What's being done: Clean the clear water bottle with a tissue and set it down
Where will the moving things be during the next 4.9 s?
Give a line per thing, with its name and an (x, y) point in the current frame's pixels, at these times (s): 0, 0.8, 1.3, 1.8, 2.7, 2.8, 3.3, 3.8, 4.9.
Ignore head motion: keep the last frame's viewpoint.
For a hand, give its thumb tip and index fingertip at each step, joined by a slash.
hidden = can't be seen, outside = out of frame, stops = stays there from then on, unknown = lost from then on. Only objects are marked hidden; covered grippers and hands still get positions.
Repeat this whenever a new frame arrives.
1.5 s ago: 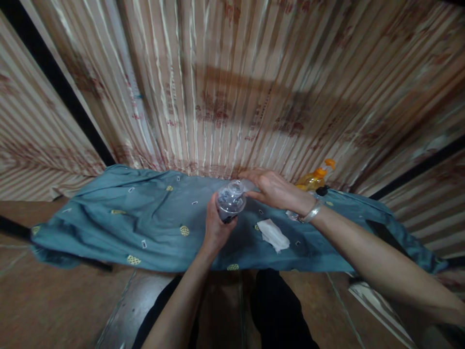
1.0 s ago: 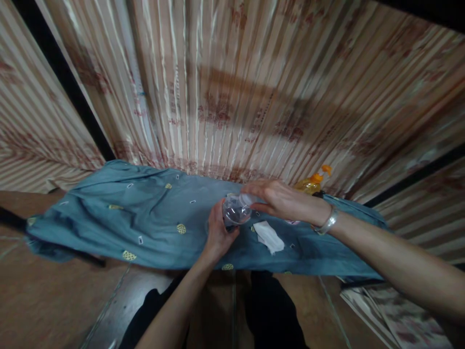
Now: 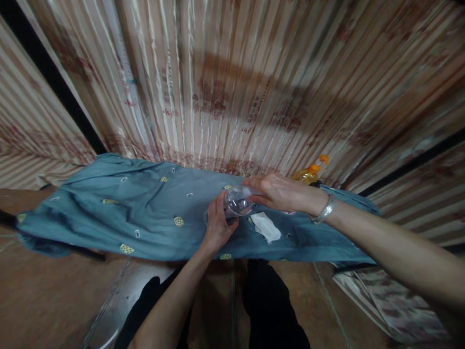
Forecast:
clear plastic water bottle: (235, 205) (236, 201) (249, 212) (251, 213) (248, 215) (254, 218) (254, 215) (260, 218) (257, 218)
white bottle cap: (246, 192) (244, 183) (246, 175) (248, 175) (243, 173) (251, 176) (250, 175) (259, 178) (255, 177)
white tissue: (265, 227) (265, 227) (266, 210) (267, 183) (262, 189) (268, 187) (268, 187) (270, 190) (270, 195)
left hand: (234, 218)/(225, 192) (239, 213)/(219, 188) (251, 210)/(244, 199) (255, 210)/(247, 201) (254, 209)/(241, 199) (260, 213)/(248, 204) (252, 206)/(240, 199) (255, 204)/(251, 205) (255, 206)/(251, 207)
right hand: (248, 197)/(243, 196) (254, 205)/(253, 190) (265, 210)/(256, 206) (264, 193)/(257, 182) (257, 197)/(252, 185) (265, 192)/(255, 187) (266, 194)/(259, 183) (270, 193)/(256, 193) (269, 192)/(256, 190)

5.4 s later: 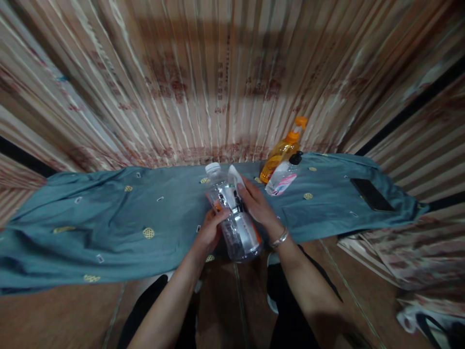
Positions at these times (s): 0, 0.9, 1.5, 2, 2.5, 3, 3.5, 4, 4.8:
clear plastic water bottle: (232, 215) (228, 214) (225, 213) (213, 200) (203, 196) (205, 198) (226, 213) (228, 211) (199, 203)
white bottle cap: (213, 169) (208, 167) (205, 167) (188, 162) (172, 155) (186, 159) (219, 166) (220, 167) (169, 166)
white tissue: (236, 179) (239, 183) (225, 183) (227, 193) (227, 201) (231, 213) (234, 190) (238, 191) (229, 214)
right hand: (233, 184)/(223, 175) (240, 181)/(230, 183) (225, 197)/(219, 175) (224, 193)/(215, 183) (223, 196)/(214, 197) (224, 200)/(215, 204) (231, 193)/(229, 175) (238, 181)/(225, 184) (217, 199)/(209, 203)

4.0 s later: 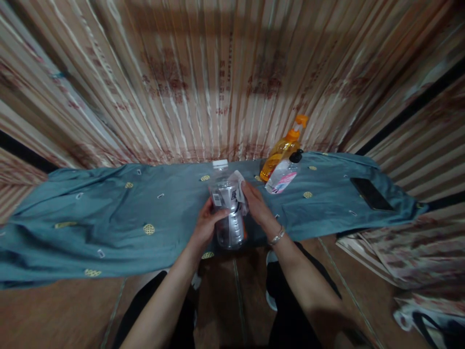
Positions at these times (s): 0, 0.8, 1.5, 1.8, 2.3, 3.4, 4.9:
clear plastic water bottle: (228, 208) (199, 200) (183, 188) (193, 195) (182, 194) (199, 190) (191, 194)
white bottle cap: (220, 164) (168, 163) (147, 151) (149, 158) (146, 161) (191, 158) (182, 168)
white tissue: (238, 188) (229, 211) (221, 228) (229, 225) (240, 214) (263, 214) (254, 219)
left hand: (231, 210)/(222, 198) (193, 188)/(193, 187) (198, 190)/(170, 180) (196, 191)/(181, 189) (193, 195)/(168, 189) (213, 193)/(184, 178) (243, 234)/(265, 229)
right hand: (238, 178)/(225, 181) (217, 196)/(209, 201) (219, 213)/(205, 213) (222, 206)/(208, 203) (232, 212)/(228, 209) (228, 210)/(229, 191) (224, 294)/(216, 246)

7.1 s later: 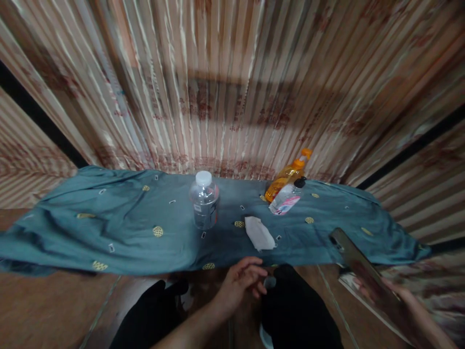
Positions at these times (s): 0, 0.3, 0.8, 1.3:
black smartphone: (367, 274) (277, 237) (238, 220) (242, 224)
left hand: (261, 273)/(264, 267) (252, 238)/(252, 228) (229, 206)/(235, 208) (230, 212)/(237, 217)
right hand: (378, 260)/(359, 260) (286, 247)/(277, 241) (247, 219)/(245, 218) (243, 239)/(238, 237)

